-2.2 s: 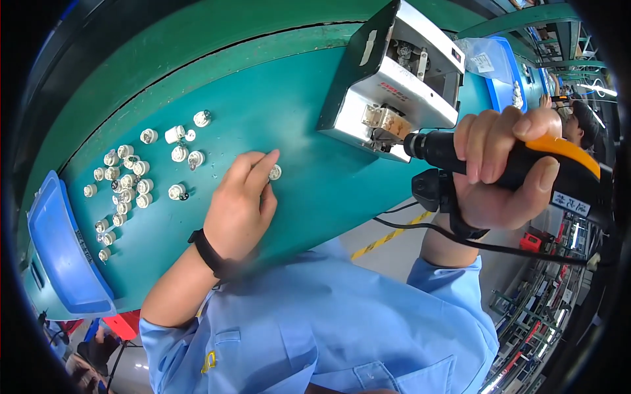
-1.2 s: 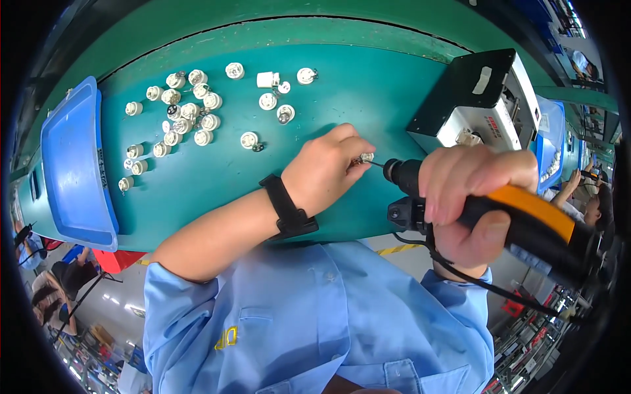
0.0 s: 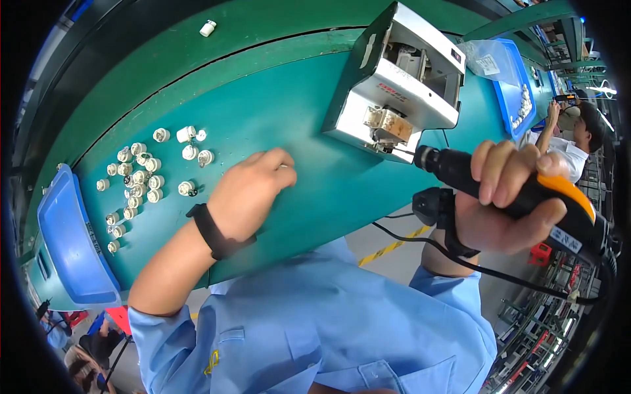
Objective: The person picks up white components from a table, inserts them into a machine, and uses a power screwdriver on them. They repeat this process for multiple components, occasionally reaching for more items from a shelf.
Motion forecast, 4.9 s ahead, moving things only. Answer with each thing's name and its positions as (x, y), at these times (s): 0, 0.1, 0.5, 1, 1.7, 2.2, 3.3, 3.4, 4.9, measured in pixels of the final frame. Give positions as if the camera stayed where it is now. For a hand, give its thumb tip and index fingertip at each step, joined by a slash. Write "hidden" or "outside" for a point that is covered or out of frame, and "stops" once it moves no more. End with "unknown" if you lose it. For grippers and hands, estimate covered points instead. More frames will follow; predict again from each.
black and orange power screwdriver: (518, 195) (516, 183) (503, 94) (400, 179) (352, 179) (510, 166) (448, 166) (442, 181) (530, 198)
white ceramic lamp socket: (284, 167) (289, 173) (291, 174) (294, 175) (290, 175) (292, 175) (288, 180) (288, 179) (157, 26)
white ceramic lamp socket: hidden hidden (76, 147) (76, 147) (76, 147) (76, 147) (76, 147) (76, 147) (125, 85)
left hand: (276, 186)/(281, 179) (283, 194)/(287, 186) (296, 187)/(290, 172) (301, 182)/(302, 166) (305, 182)/(306, 168) (299, 183)/(299, 167) (305, 180)/(306, 166) (307, 181)/(307, 168) (145, 89)/(143, 81)
right hand: (563, 240)/(552, 163) (562, 213)/(541, 144) (536, 69)/(499, 50) (469, 214)/(401, 131) (332, 202)/(340, 133) (567, 192)/(533, 123) (520, 142)/(452, 100) (522, 175)/(448, 113) (578, 241)/(573, 168)

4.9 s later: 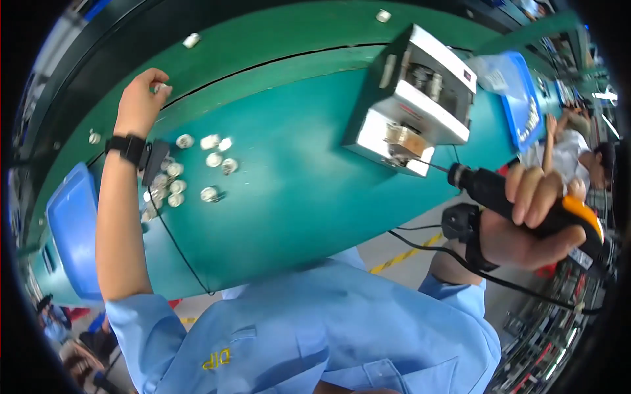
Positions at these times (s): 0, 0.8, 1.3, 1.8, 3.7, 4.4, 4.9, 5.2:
black and orange power screwdriver: (532, 209) (507, 114) (403, 186) (351, 199) (408, 194) (361, 215) (345, 222) (445, 238)
white ceramic lamp socket: (159, 88) (311, 186) (309, 183) (308, 183) (314, 183) (316, 183) (314, 180) (321, 184)
left hand: (171, 93)/(169, 86) (316, 193)/(316, 179) (318, 191)/(318, 175) (320, 191)/(319, 176) (320, 190)/(320, 177) (322, 191)/(322, 176) (322, 189)/(320, 176) (325, 195)/(324, 171)
right hand: (576, 247)/(571, 180) (530, 88)/(493, 73) (475, 204)/(402, 128) (348, 217)/(346, 152) (459, 208)/(399, 145) (365, 257)/(356, 175) (342, 263)/(339, 181) (493, 298)/(475, 200)

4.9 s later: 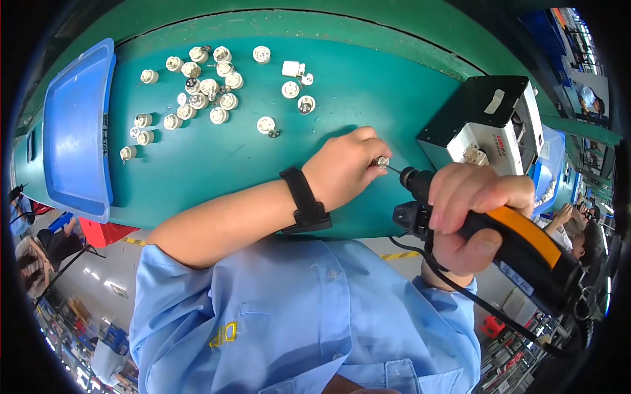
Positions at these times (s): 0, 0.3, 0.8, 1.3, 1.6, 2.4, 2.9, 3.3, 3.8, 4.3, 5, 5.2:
black and orange power screwdriver: (493, 231) (532, 266) (501, 241) (515, 256) (517, 278) (514, 279) (510, 277) (509, 276) (514, 253) (518, 243) (504, 254) (503, 258)
white ceramic lamp socket: outside outside outside (511, 54) (444, 141) (364, 164) (347, 148) (335, 136) (328, 128) stops
white ceramic lamp socket: outside outside outside outside outside outside outside outside outside outside (254, 102) (234, 163)
left hand: (380, 171)/(386, 159) (382, 179)/(393, 156) (350, 3)/outside (408, 97)/(412, 63) (390, 130)/(397, 92) (368, 153)/(379, 117) (356, 161)/(367, 123) (331, 140)/(348, 128) outside outside (246, 175)/(249, 158) (216, 118)/(213, 86)
right hand: (493, 268)/(485, 191) (547, 314)/(554, 247) (495, 266)/(497, 216) (521, 298)/(537, 231) (528, 321)/(543, 259) (529, 324)/(537, 251) (525, 324)/(521, 256) (521, 317)/(525, 247) (525, 290)/(524, 229) (530, 280)/(521, 214) (508, 269)/(505, 216) (507, 274)/(507, 226)

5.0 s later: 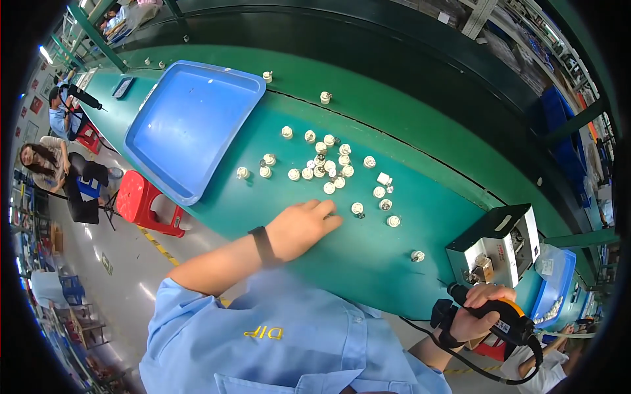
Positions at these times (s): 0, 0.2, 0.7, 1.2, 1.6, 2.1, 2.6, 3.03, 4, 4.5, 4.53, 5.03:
black and orange power screwdriver: (493, 312) (492, 313) (489, 317) (495, 299) (493, 293) (495, 299) (491, 310) (487, 316) (517, 305) (525, 305) (526, 311) (531, 319)
white ceramic lamp socket: (357, 186) (327, 219) stops
white ceramic lamp socket: (267, 76) (267, 76) (267, 76) (267, 76) (306, 70) (297, 61) (271, 118) (288, 140) (296, 200) stops
left hand: (327, 232)/(335, 221) (333, 185)/(342, 165) (334, 97)/(335, 90) (280, 120)/(286, 105) (309, 89)/(308, 80) (303, 88)/(312, 104) (292, 121)/(308, 127) (298, 136)/(314, 134) (281, 199)/(296, 191) (280, 223)/(294, 206) (285, 238)/(297, 224) unknown
right hand: (495, 319)/(496, 289) (493, 320)/(496, 295) (497, 312)/(495, 297) (497, 298)/(499, 283) (501, 289)/(495, 281) (503, 295)/(497, 287) (498, 302)/(505, 280) (497, 308)/(494, 299) (522, 333)/(532, 265) (535, 332)/(532, 274) (535, 336)/(533, 278) (543, 347)/(547, 284)

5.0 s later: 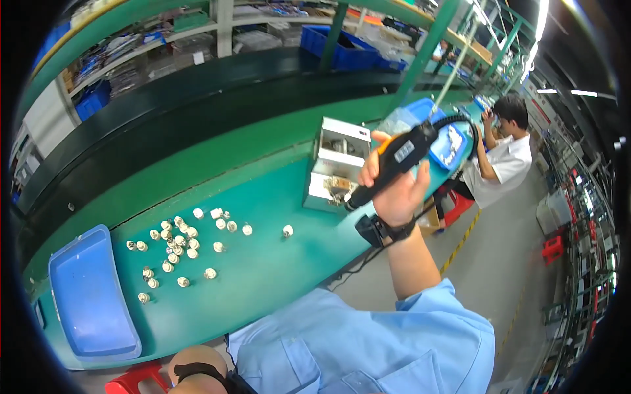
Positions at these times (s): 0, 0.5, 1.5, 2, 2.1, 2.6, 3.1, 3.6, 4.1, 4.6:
black and orange power screwdriver: (392, 164) (382, 176) (387, 183) (415, 148) (423, 152) (413, 181) (396, 172) (365, 193) (330, 198) (311, 195)
right hand: (430, 159)/(374, 137) (418, 171)/(363, 156) (410, 179)/(363, 161) (448, 151)/(404, 122) (457, 146)/(412, 117) (455, 180)/(404, 153) (440, 183)/(396, 147) (388, 207)/(367, 177) (353, 198)/(338, 175) (319, 202)/(312, 186)

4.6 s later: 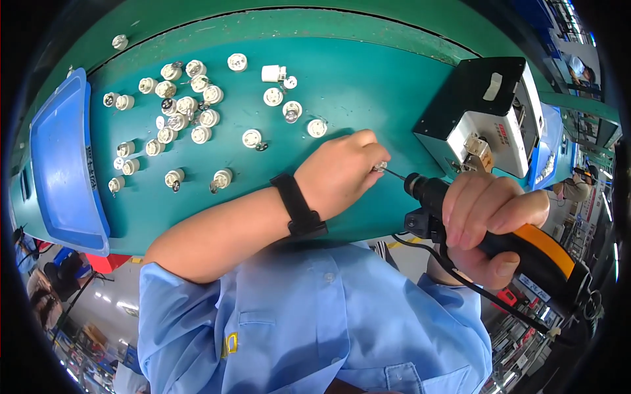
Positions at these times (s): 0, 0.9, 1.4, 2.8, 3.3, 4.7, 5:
black and orange power screwdriver: (498, 234) hidden hidden (535, 226) (537, 231) (533, 241) (558, 265)
white ceramic lamp socket: (380, 164) (390, 154) (382, 154) outside stops
white ceramic lamp socket: (119, 41) (119, 41) (119, 41) outside hidden (251, 168) (251, 168)
white ceramic lamp socket: outside outside outside outside outside (276, 147) (276, 147)
white ceramic lamp socket: hidden (121, 43) (121, 43) (121, 43) hidden (212, 45) (317, 187)
left hand: (375, 175)/(385, 161) (387, 158)/(393, 148) (382, 156)/(385, 148) (218, 5)/outside outside (232, 43)/(246, 22) (337, 189)/(369, 178)
right hand: (504, 281)/(509, 216) (567, 233)/(547, 206) (576, 227)/(586, 206) (531, 256)/(544, 198) (528, 266)/(546, 211) (543, 272)/(551, 226) (574, 296)/(581, 265)

